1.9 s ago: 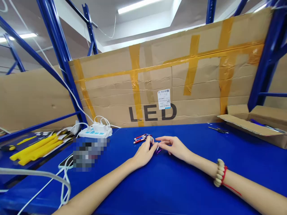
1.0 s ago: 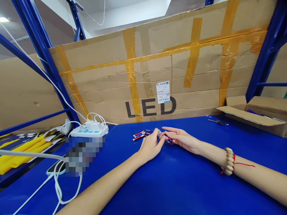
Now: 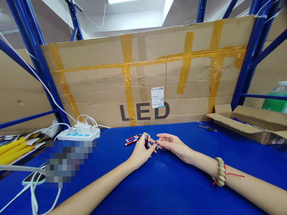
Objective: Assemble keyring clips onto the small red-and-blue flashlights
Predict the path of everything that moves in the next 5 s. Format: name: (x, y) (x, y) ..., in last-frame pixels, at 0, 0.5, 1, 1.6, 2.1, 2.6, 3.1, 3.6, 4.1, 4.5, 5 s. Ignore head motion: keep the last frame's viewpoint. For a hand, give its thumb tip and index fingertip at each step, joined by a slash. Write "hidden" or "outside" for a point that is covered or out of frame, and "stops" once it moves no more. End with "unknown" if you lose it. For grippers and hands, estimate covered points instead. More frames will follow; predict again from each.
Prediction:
purple carabiner keyring clip: (161, 146) (154, 141) (153, 140) (153, 138) (153, 138) (154, 137) (154, 139) (157, 140) (157, 143) (157, 141) (156, 137)
left hand: (158, 143)/(150, 141) (154, 138)/(145, 138) (160, 143)/(149, 140) (160, 146)/(151, 142) (158, 140)/(150, 140) (155, 137)/(148, 139) (155, 138)/(149, 139) (153, 138)/(151, 142) (153, 142)/(154, 142) (153, 140)/(152, 143) (156, 140)/(153, 142)
right hand: (157, 142)/(156, 136) (154, 146)/(154, 144) (156, 143)/(154, 143) (155, 142)/(154, 143) (155, 140)/(152, 141) (157, 138)/(153, 138) (156, 140)/(153, 139) (155, 145)/(150, 138) (155, 147)/(155, 150) (157, 145)/(154, 146) (159, 140)/(155, 139)

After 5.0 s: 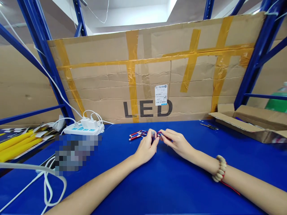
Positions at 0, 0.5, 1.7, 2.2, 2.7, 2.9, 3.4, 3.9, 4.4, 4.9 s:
purple mini flashlight body: (153, 136) (153, 138) (141, 132) (147, 134) (151, 139) (151, 139) (154, 143) stops
purple carabiner keyring clip: (160, 134) (159, 133) (166, 136) (168, 134) (174, 137) (174, 137) (174, 137) hidden hidden hidden
left hand: (159, 137)/(156, 139) (162, 141)/(157, 138) (145, 133)/(144, 133) (153, 132)/(147, 138) (159, 138)/(151, 143) (159, 138)/(151, 143) (160, 139)/(157, 147) (160, 140)/(157, 147) (160, 145)/(158, 150) (161, 143)/(157, 149)
right hand: (162, 137)/(158, 137) (162, 136)/(156, 135) (166, 138)/(161, 134) (168, 133)/(167, 132) (166, 138)/(166, 138) (166, 138)/(167, 139) (163, 134)/(161, 135) (159, 145)/(156, 139) (158, 147)/(157, 146) (159, 142)/(157, 141)

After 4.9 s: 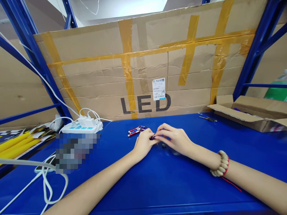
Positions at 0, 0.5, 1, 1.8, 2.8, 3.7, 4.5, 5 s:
purple mini flashlight body: (153, 137) (153, 135) (155, 138) (154, 138) (143, 130) (148, 133) (149, 133) (153, 136)
left hand: (159, 138)/(156, 143) (161, 133)/(156, 143) (165, 138)/(158, 146) (163, 139)/(159, 146) (149, 125)/(150, 136) (154, 129)/(153, 140) (156, 130)/(154, 141) (161, 135)/(155, 146)
right hand: (158, 136)/(156, 136) (160, 136)/(156, 133) (159, 138)/(160, 138) (161, 134)/(156, 132) (158, 136)/(153, 129) (156, 143)/(153, 139) (158, 140)/(157, 140) (160, 136)/(159, 137)

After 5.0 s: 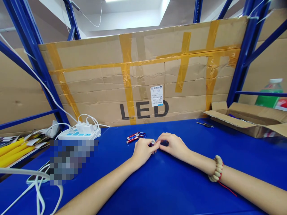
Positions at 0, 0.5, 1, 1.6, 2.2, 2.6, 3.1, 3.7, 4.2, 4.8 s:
purple mini flashlight body: (152, 143) (152, 143) (149, 143) (148, 139) (148, 139) (148, 136) (150, 137) (156, 140) (156, 139) (157, 136)
silver flashlight end cap: hidden hidden hidden hidden hidden (160, 147) (159, 139) (160, 137) (159, 137) (160, 135)
left hand: (160, 141)/(154, 153) (156, 145)/(155, 152) (156, 142)/(154, 148) (157, 137)/(154, 143) (155, 134)/(151, 141) (152, 136)/(150, 136) (154, 135)/(154, 138) (160, 140)/(160, 146) (159, 140)/(160, 145) (158, 137)/(161, 139)
right hand: (159, 143)/(157, 144) (158, 142)/(153, 142) (156, 152)/(148, 143) (158, 145)/(153, 133) (160, 154)/(159, 148) (158, 151)/(156, 146) (160, 140)/(157, 140) (159, 137)/(158, 136) (159, 137)/(158, 136) (162, 134)/(162, 135)

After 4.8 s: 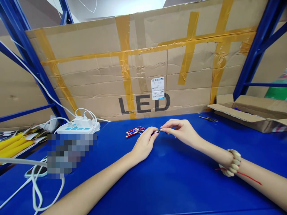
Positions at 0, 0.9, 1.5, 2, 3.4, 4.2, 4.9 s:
purple mini flashlight body: (156, 131) (161, 141) (159, 136) (156, 133) (158, 136) (159, 136) (160, 141)
silver flashlight end cap: (160, 130) (164, 141) (163, 136) (161, 132) (161, 136) (163, 136) (165, 141)
left hand: (158, 133)/(161, 134) (162, 141)/(167, 144) (160, 137)/(166, 134) (158, 134)/(162, 133) (160, 137)/(164, 137) (161, 137)/(165, 136) (163, 142)/(165, 144)
right hand: (162, 129)/(161, 130) (165, 140)/(168, 146) (161, 134)/(164, 143) (164, 133)/(163, 132) (163, 136)/(164, 136) (163, 136)/(165, 135) (165, 141)/(167, 141)

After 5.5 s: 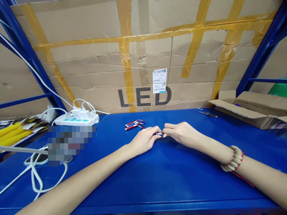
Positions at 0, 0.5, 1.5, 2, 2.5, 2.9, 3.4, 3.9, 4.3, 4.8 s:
purple mini flashlight body: (158, 134) (158, 132) (157, 129) (158, 128) (158, 131) (159, 131) (159, 133) (158, 131) (157, 129) (156, 127)
silver flashlight end cap: (162, 134) (161, 132) (160, 128) (161, 128) (162, 130) (163, 131) (162, 133) (161, 130) (160, 128) (160, 127)
left hand: (160, 134)/(162, 136) (160, 133)/(165, 131) (158, 129)/(163, 130) (159, 129)/(162, 132) (160, 132)/(162, 135) (159, 133)/(160, 136) (160, 135)/(160, 136) (159, 133)/(162, 133) (158, 131)/(162, 130) (158, 130)/(160, 130)
right hand: (166, 132)/(167, 136) (158, 132)/(165, 141) (160, 124)/(162, 129) (162, 128)/(162, 127) (162, 129)/(163, 131) (162, 131)/(164, 131) (161, 132)/(164, 132) (159, 129)/(165, 134) (160, 125)/(163, 131) (165, 129)/(161, 124)

